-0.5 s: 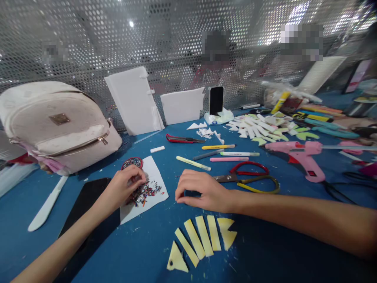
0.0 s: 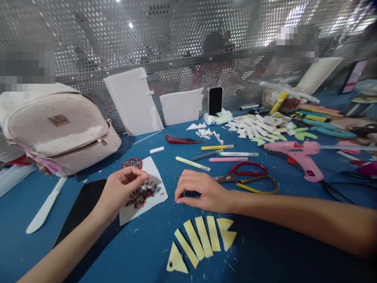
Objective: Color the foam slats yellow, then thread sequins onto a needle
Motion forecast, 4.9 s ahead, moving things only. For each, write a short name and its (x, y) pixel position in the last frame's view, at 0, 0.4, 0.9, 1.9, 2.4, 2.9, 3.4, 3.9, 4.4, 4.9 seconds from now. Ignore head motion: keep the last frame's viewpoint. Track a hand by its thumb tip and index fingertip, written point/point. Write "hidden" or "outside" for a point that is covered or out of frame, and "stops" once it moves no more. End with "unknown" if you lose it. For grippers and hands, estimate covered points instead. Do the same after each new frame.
thin needle with clear thread: hidden (175, 194) (172, 195) (171, 198) (171, 202) stops
tiny shiny sequin: (148, 177) (163, 196) (164, 201) (166, 202) (168, 203) (168, 204) (166, 202) (165, 201) (166, 203) (167, 204)
left hand: (148, 175)/(144, 179) (159, 196)/(158, 190) (160, 199)/(159, 191) (161, 203)/(161, 193) (162, 203)/(164, 197) (164, 203)/(165, 197) (160, 200)/(160, 190) (160, 199)/(158, 188) (160, 203)/(160, 192) (161, 202)/(162, 192)
right hand: (177, 202)/(178, 203) (179, 190)/(180, 193) (178, 193)/(179, 195) (177, 195)/(179, 198) (176, 200)/(176, 203) (175, 205)/(173, 202) (176, 198)/(177, 199) (177, 197)/(178, 199) (177, 199)/(178, 201) (177, 199)/(177, 202)

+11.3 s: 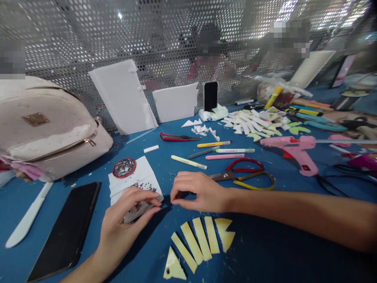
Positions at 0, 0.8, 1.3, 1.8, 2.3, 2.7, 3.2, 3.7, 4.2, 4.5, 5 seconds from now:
left hand: (155, 206)/(157, 198) (157, 206)/(157, 198) (158, 207)/(159, 199) (157, 206)/(157, 197) (156, 207)/(157, 198) (156, 207)/(157, 198) (160, 206)/(161, 199) (167, 207)/(166, 208) (166, 205)/(163, 204) (169, 206)/(164, 208) (170, 209)/(169, 210)

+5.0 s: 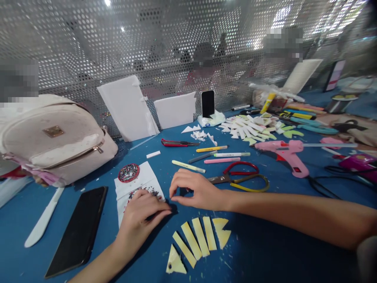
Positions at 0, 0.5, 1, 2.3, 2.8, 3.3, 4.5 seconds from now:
left hand: (170, 210)/(170, 211) (170, 219)/(173, 219) (171, 233)/(176, 233) (168, 232)/(180, 232) (168, 224)/(173, 212) (164, 207)/(165, 212) (148, 188)/(152, 192)
right hand: (172, 199)/(172, 199) (172, 191)/(173, 192) (172, 191)/(173, 191) (173, 192)/(173, 192) (173, 200)/(164, 197) (170, 218)/(170, 210) (171, 203)/(170, 205)

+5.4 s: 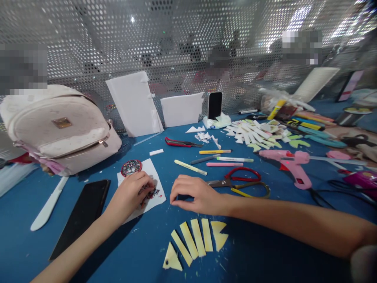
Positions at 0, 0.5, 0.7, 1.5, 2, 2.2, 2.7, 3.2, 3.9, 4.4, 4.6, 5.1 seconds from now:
thin needle with clear thread: hidden hidden (171, 198) (172, 198) (171, 197) (171, 197) (171, 197) (171, 201) (173, 206) (173, 209) (173, 212) (174, 206)
tiny shiny sequin: hidden (157, 187) (167, 200) (168, 205) (167, 204) (167, 204) (167, 204) (166, 203) (171, 208) (172, 212) (171, 213) hidden
left hand: (151, 186)/(153, 190) (156, 185)/(155, 191) (164, 198)/(163, 202) (163, 204)/(163, 201) (163, 202)/(163, 200) (163, 202)/(162, 200) (163, 203)/(163, 199) (162, 200)/(162, 199) (165, 209)/(170, 212) (168, 209)/(171, 212) (169, 208)/(168, 216) (173, 220)/(172, 228)
right hand: (172, 203)/(172, 205) (173, 200)/(173, 202) (175, 194)/(176, 197) (177, 193)/(179, 198) (177, 193)/(180, 197) (177, 193)/(180, 197) (177, 193)/(180, 196) (176, 198)/(179, 202) (175, 202)/(177, 205) (175, 207)/(178, 210) (174, 209)/(177, 211) (172, 219)/(175, 218)

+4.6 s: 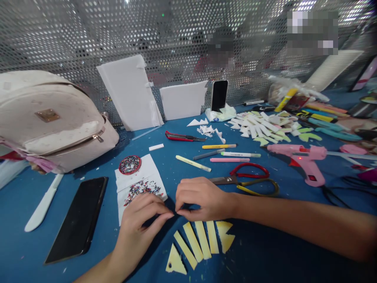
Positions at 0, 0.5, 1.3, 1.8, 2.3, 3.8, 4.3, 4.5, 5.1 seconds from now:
thin needle with clear thread: (176, 213) (177, 207) (179, 197) (177, 205) (174, 214) (179, 191) (175, 217) hidden hidden
left hand: (171, 210)/(170, 218) (176, 222)/(174, 230) (184, 247)/(183, 252) (183, 248)/(183, 253) (184, 250)/(185, 253) (187, 265)/(174, 271) (171, 220)/(168, 233) (154, 193)/(154, 188) (137, 195)/(139, 200)
right hand: (177, 210)/(180, 212) (175, 221)/(177, 219) (181, 183)/(172, 186) (191, 182)/(175, 190) (175, 214)/(174, 212) (181, 179)/(178, 182) (177, 218)/(177, 216) (177, 209)/(177, 208) (176, 207)/(175, 207)

